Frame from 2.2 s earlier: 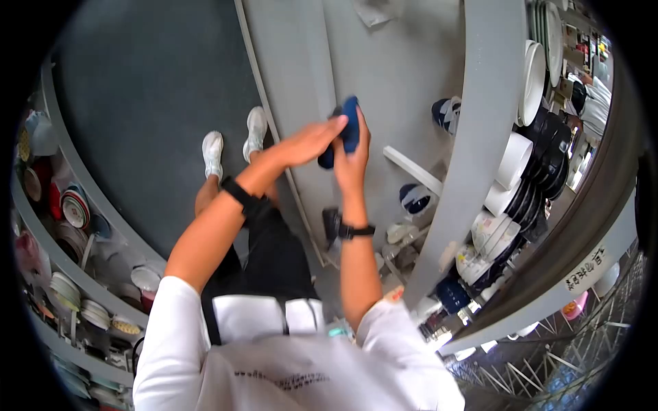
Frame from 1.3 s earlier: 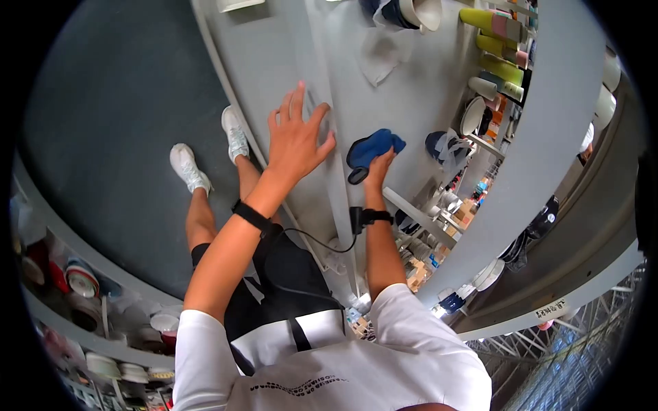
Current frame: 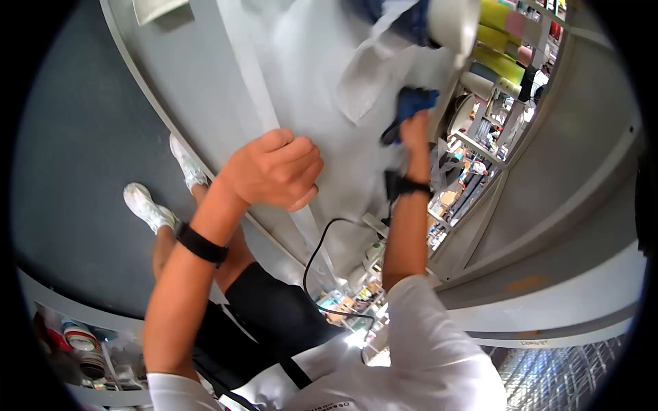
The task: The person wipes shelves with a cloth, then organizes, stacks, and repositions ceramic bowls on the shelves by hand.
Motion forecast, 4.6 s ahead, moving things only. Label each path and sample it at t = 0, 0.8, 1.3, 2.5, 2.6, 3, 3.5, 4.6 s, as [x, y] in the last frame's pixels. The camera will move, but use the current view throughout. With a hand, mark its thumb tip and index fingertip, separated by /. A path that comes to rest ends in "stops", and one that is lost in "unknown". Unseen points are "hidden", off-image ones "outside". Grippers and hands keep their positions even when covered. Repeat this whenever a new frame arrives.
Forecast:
blue cleaning cloth: [411, 107] [398, 116] [346, 222] [369, 202] [369, 208] [365, 205] [356, 262] [351, 277]
left hand: [300, 177]/[296, 169] [307, 168]/[296, 166] [293, 202]/[319, 191] [302, 202]/[286, 202] [303, 201]/[287, 201] [303, 205]/[286, 203] [286, 245]/[272, 237] [353, 246]/[353, 244]
right hand: [394, 127]/[411, 111] [389, 98]/[405, 78] [328, 191]/[345, 172] [362, 190]/[351, 170] [366, 198]/[359, 177] [343, 169]/[322, 158] [344, 259]/[345, 246] [338, 272]/[345, 259]

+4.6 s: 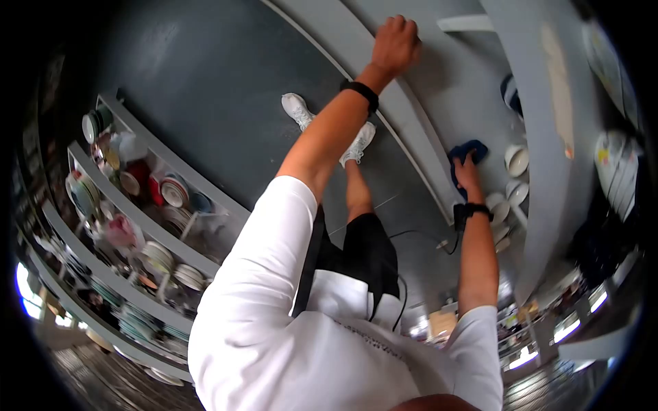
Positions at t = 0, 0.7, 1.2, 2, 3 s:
blue cleaning cloth: [466, 160] [447, 68] [449, 69] [490, 32] [445, 97]
left hand: [418, 42]/[412, 33] [409, 37]/[402, 28] [405, 35]/[398, 27] [406, 38]/[399, 33] [400, 39]/[399, 34]
right hand: [452, 157]/[467, 149] [447, 65]/[445, 46] [464, 88]/[456, 67] [488, 28]/[507, 20] [528, 124]/[515, 124]

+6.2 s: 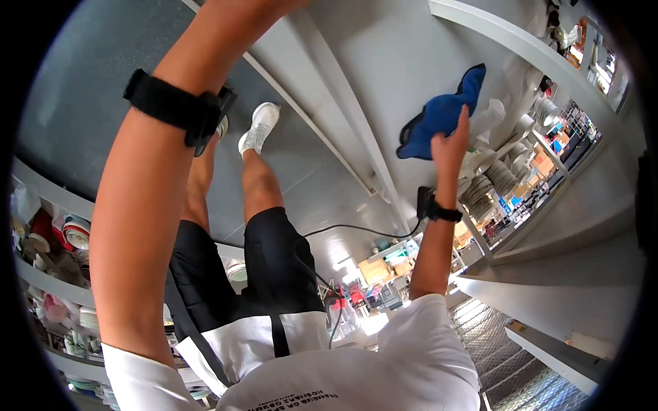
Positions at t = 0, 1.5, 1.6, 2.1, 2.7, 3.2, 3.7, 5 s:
blue cleaning cloth: [440, 118] [430, 119] [418, 163] [380, 81] [366, 238] [340, 268] [354, 259] [412, 201]
white ceramic bowl: hidden hidden hidden hidden [436, 217] [436, 217] [436, 203] [383, 85]
left hand: outside outside outside outside [393, 208]/[406, 199] [435, 205]/[435, 187] [435, 195]/[440, 176] [387, 72]/[390, 37]
right hand: [452, 125]/[472, 101] [418, 157]/[437, 142] [410, 178]/[423, 169] [385, 86]/[412, 66] [386, 253]/[375, 250] [361, 277]/[352, 271] [375, 267]/[368, 263] [421, 210]/[429, 206]

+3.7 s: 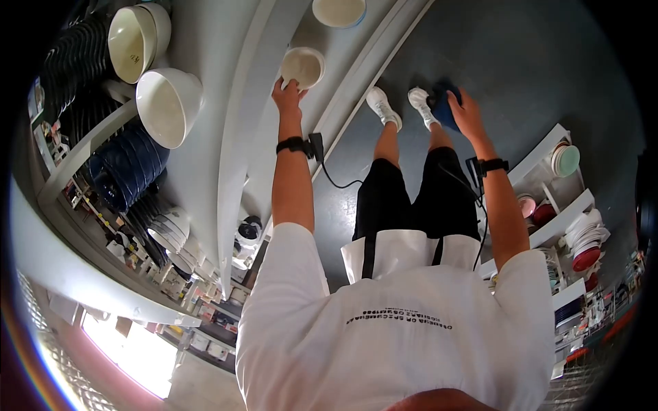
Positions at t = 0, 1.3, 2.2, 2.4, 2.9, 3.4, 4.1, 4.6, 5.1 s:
blue cleaning cloth: [444, 106] [342, 47] [327, 57] [314, 74] [304, 91] [319, 62] [325, 53] [325, 53] [340, 45]
white ceramic bowl: [302, 68] [274, 193] [268, 191] stops
stack of blue-and-white bowls: [338, 10] [338, 10] [336, 5] [338, 4] [340, 5] [336, 20] [282, 148] [282, 154] [277, 158]
left hand: [295, 87]/[285, 81] [270, 201]/[266, 198] [346, 60]/[335, 54] [322, 87]/[315, 88] [320, 87]/[312, 89] [277, 70]/[285, 58] [255, 153]/[268, 145] [258, 162]/[271, 156] [286, 129]/[278, 126]
right hand: [443, 90]/[450, 87] [332, 53]/[321, 43] outside [347, 1]/outside outside [340, 9]/[345, 8] [284, 144]/[288, 126] [283, 151]/[287, 132] [320, 75]/[310, 64]

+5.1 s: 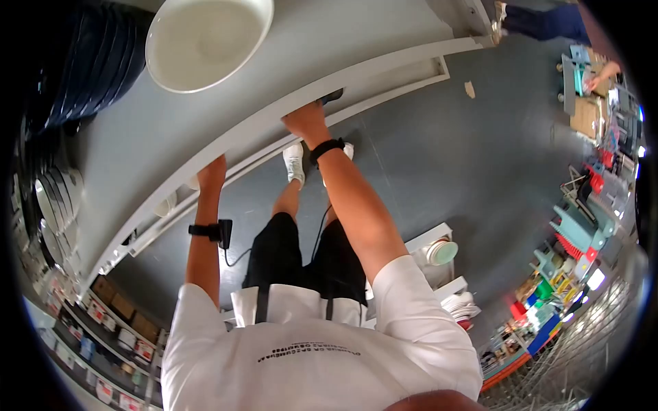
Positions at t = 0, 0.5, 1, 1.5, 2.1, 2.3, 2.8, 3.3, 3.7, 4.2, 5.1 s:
blue cleaning cloth: [327, 99] [367, 87] [376, 82] [337, 88] [364, 84] [388, 81] [397, 77] [422, 57] [355, 78] [364, 70] hidden
cream ceramic bowl: hidden hidden hidden [403, 44] [403, 44] [403, 44] [409, 47] [321, 99] [267, 120] [263, 125] hidden
left hand: [224, 142]/[215, 133] [283, 138]/[276, 119] [282, 140]/[276, 120] [282, 141]/[277, 120] [376, 63]/[367, 59] [396, 49]/[382, 50] [393, 57]/[390, 55] [293, 111]/[290, 107] [243, 134]/[240, 131] [240, 142]/[238, 140] unknown
right hand: [287, 111]/[287, 95] [319, 94]/[326, 79] [351, 78]/[351, 61] [324, 98]/[317, 87] [335, 102]/[335, 96] [365, 92]/[368, 84] [372, 87]/[377, 80] [409, 66]/[407, 52] [339, 87]/[334, 82] [340, 74]/[343, 62] unknown

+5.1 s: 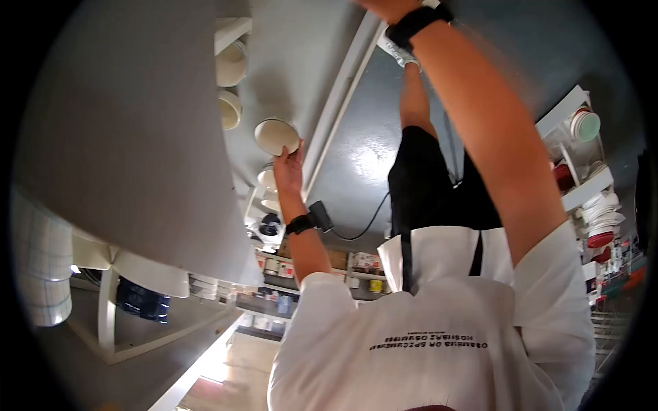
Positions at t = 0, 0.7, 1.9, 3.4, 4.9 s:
cream ceramic bowl: hidden [273, 137] [273, 137] [270, 133] [263, 80]
cream bowl with dark rim: [227, 109] [229, 111] [272, 147] [268, 144] [253, 97]

